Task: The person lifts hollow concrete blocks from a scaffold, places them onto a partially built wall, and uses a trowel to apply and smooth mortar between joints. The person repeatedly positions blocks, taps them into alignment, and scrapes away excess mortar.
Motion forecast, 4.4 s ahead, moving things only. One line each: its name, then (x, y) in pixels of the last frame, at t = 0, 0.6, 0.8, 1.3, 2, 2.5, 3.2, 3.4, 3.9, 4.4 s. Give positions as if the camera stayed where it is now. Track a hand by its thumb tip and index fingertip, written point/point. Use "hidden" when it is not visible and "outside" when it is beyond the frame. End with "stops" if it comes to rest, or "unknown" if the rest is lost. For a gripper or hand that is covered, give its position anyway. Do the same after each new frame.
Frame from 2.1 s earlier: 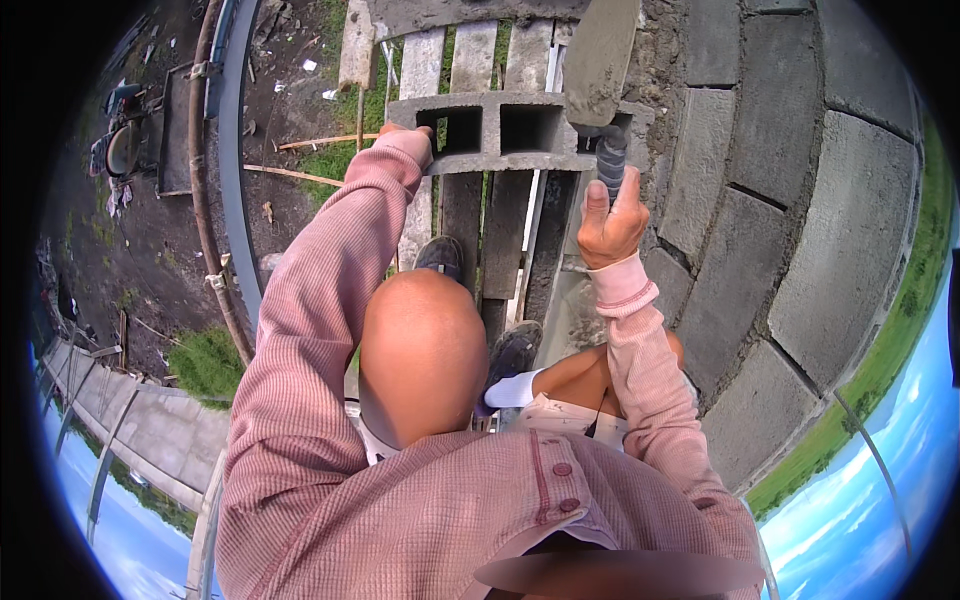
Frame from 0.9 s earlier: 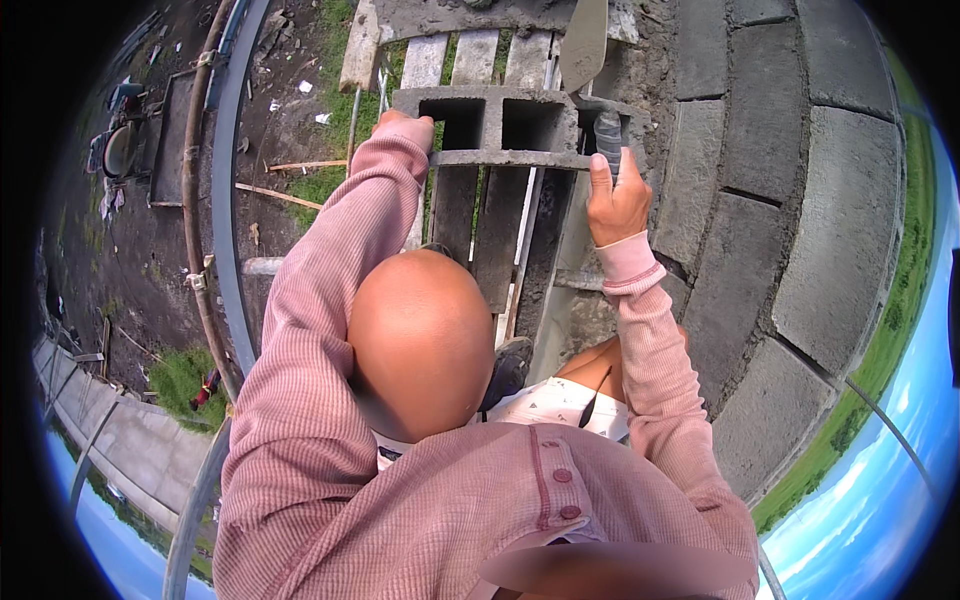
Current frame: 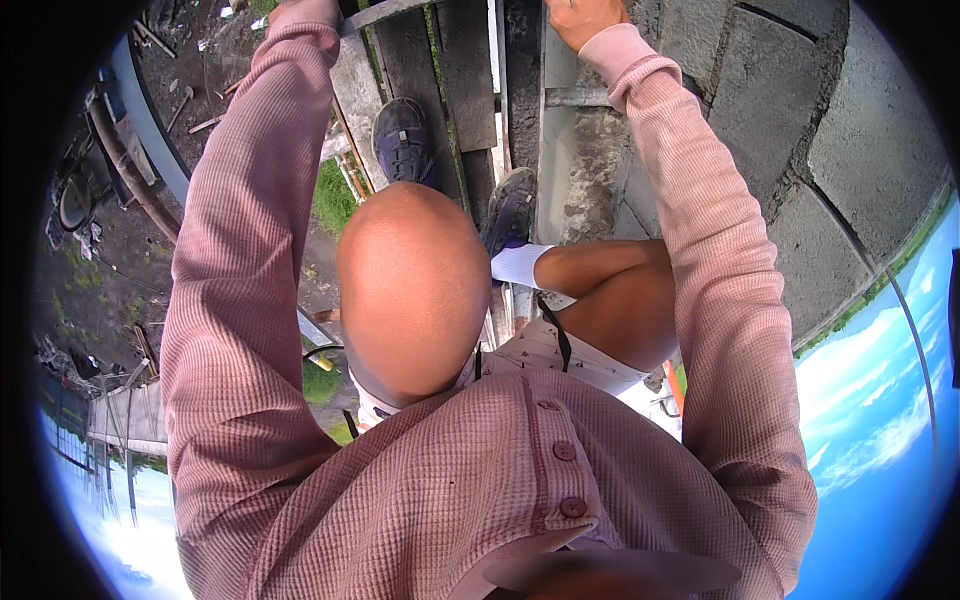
gray hollow concrete block: (420, 3) outside outside outside outside outside stops
left hand: outside outside/(309, 5) outside/(313, 7) outside/(305, 4) outside (350, 15)/(307, 26) (348, 11)/(310, 22) (345, 14)/(305, 30) (344, 14)/(300, 25) (347, 13)/(314, 27)
right hand: outside outside outside outside (537, 26)/outside (500, 77)/(517, 57) (464, 63)/(481, 50) (464, 60)/(483, 51) (469, 56)/(488, 43) outside

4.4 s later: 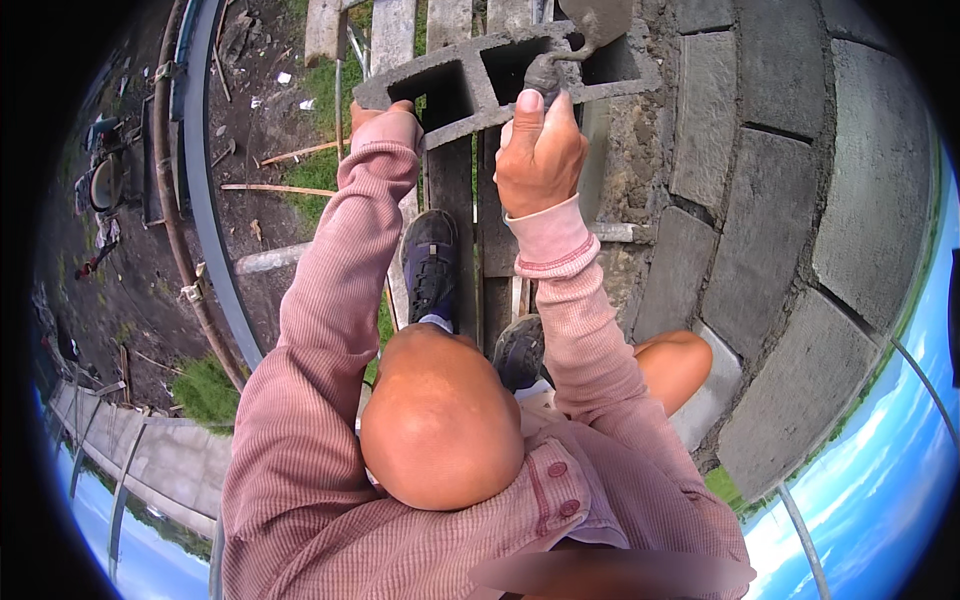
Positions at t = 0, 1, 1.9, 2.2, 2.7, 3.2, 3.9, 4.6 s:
steel masonry trowel with gray handle: (588, 27) (546, 32) (521, 30) (598, 108) (603, 105) (599, 109) (551, 107) (569, 16)
right hand: (521, 94)/(523, 109) (496, 93)/(502, 119) (487, 90)/(502, 120) (539, 189)/(534, 189) (540, 180)/(527, 182) (543, 189)/(524, 194) (515, 188)/(519, 185) (518, 78)/(517, 109)

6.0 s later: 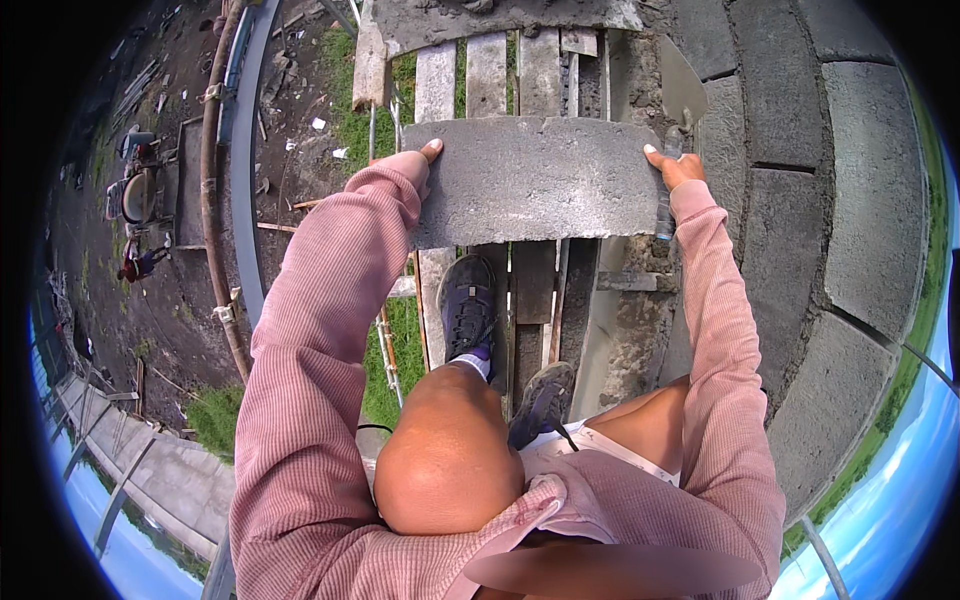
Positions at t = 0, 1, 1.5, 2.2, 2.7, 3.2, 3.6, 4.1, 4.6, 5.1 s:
gray hollow concrete block: (537, 178) (536, 106) (529, 109) (536, 107) (534, 109) (538, 108) (537, 107) (515, 95) (524, 103) (541, 104)
steel masonry trowel with gray handle: (678, 120) (744, 75) (608, 152) (614, 147) (568, 123) (607, 116) (577, 118) (552, 119) (629, 136) (604, 116)
left hand: (423, 139)/(417, 170) (442, 95)/(416, 67) (428, 113)/(397, 92) (439, 118)/(404, 97) (439, 115)/(403, 91) (440, 119)/(406, 94) (439, 123)/(409, 100) (409, 113)/(377, 87) (432, 121)/(408, 92) (447, 120)/(414, 89)
right hand: (643, 149)/(666, 166) (698, 112)/(708, 127) (574, 216)/(556, 219) (563, 208)/(546, 208) (542, 184)/(530, 202) (546, 176)/(538, 182) (540, 187)/(533, 203) (500, 192)/(526, 175) (606, 202)/(619, 197) (621, 175)/(607, 189)

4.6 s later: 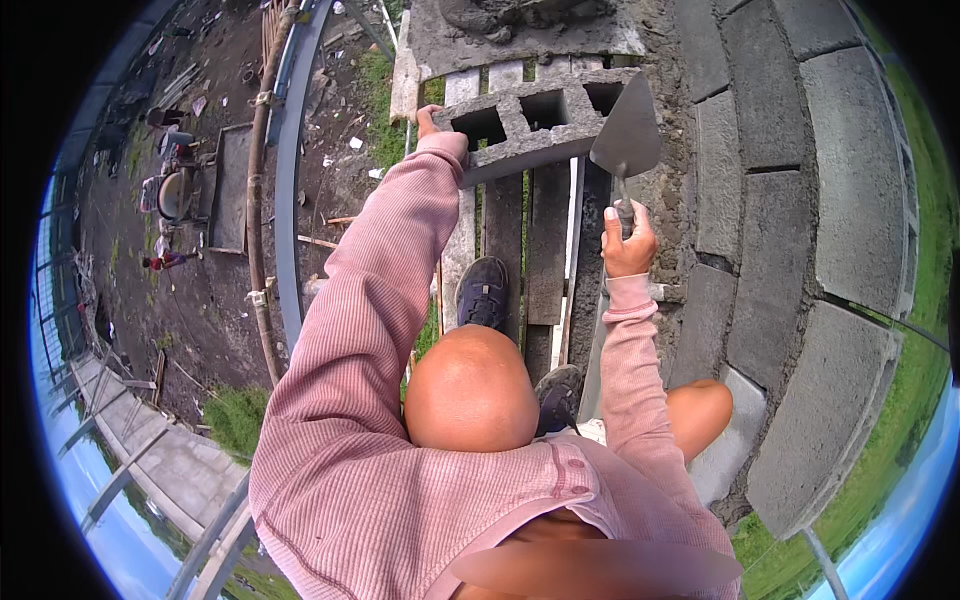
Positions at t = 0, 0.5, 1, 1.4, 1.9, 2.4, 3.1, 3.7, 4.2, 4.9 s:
gray hollow concrete block: (537, 123) (551, 123) (556, 117) (554, 122) (548, 134) (551, 132) (546, 129) (547, 124) stops
steel masonry trowel with gray handle: (626, 147) (599, 128) (592, 130) (585, 133) (572, 137) (593, 133) (585, 132) (630, 127) (576, 110) (646, 96)
left hand: (457, 137)/(437, 110) (470, 136)/(442, 108) (479, 135)/(444, 111) (474, 138)/(442, 109) (460, 136)/(439, 106) (458, 136)/(436, 111) (459, 137)/(435, 105) (463, 138)/(438, 109) stops
right hand: (606, 207)/(619, 203) (615, 178)/(605, 193) (604, 167)/(604, 183) (605, 170)/(611, 181) (593, 159)/(604, 168) (600, 145)/(608, 163) (606, 160)/(608, 169) (612, 159)/(608, 171) (604, 141)/(607, 156) (615, 131)/(613, 148)

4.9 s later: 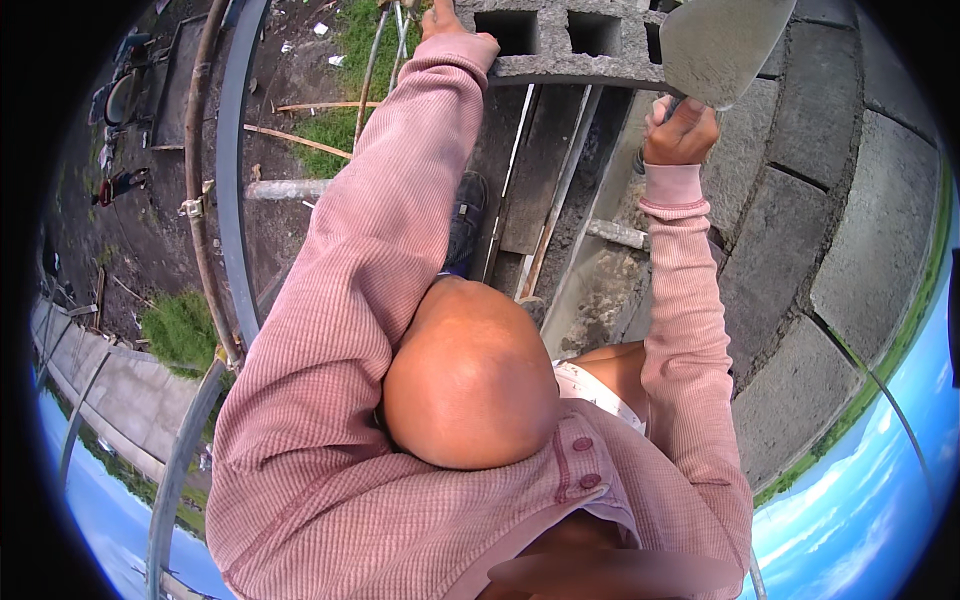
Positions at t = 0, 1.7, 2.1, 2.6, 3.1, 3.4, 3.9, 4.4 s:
gray hollow concrete block: (585, 42) (577, 41) (580, 42) (580, 41) (578, 43) (574, 44) stops
steel masonry trowel with gray handle: (711, 60) outside (682, 20) (654, 11) (597, 13) (650, 57) (654, 95) (675, 118)
left hand: (480, 31)/outside (478, 38)/outside (473, 34)/outside (467, 30)/outside (476, 38)/(444, 1) (477, 36)/(417, 8) (469, 33)/(406, 16) (469, 45)/(407, 29)
right hand: (665, 79)/(650, 94) (640, 12)/(653, 33) (644, 18)/(652, 42) (651, 15)/(652, 32) (631, 31)/(640, 48) (647, 76)/(634, 75) (660, 130)/(649, 97) (565, 140)/(587, 139)

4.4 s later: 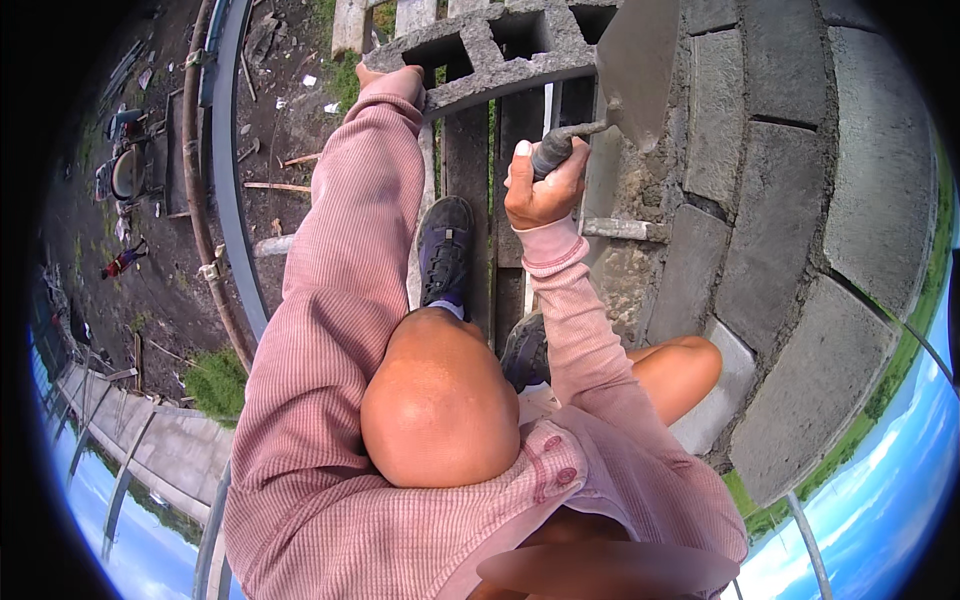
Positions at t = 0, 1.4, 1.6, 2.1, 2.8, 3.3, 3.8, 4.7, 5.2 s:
gray hollow concrete block: (513, 48) (510, 50) (510, 51) (509, 50) (513, 48) (528, 111) (524, 117) stops
steel masonry trowel with gray handle: (627, 93) (558, 68) (556, 74) (606, 62) (650, 98) (680, 105) (677, 132) (574, 122) (532, 79)
left hand: (419, 76)/(362, 75) (417, 75)/(355, 71) (417, 74)/(357, 72) (419, 73)/(355, 71) (420, 76)/(357, 71) (472, 170)/(405, 123) (436, 152)/(423, 135) (436, 96)/(406, 95) (437, 99)/(406, 100)
right hand: (522, 146)/(544, 139) (513, 142)/(525, 127) (512, 141)/(521, 130) (522, 128)/(531, 118) (539, 132)/(550, 141) (615, 133)/(628, 135) (602, 145)/(626, 149) (529, 200)/(544, 190) (501, 144)/(522, 145)

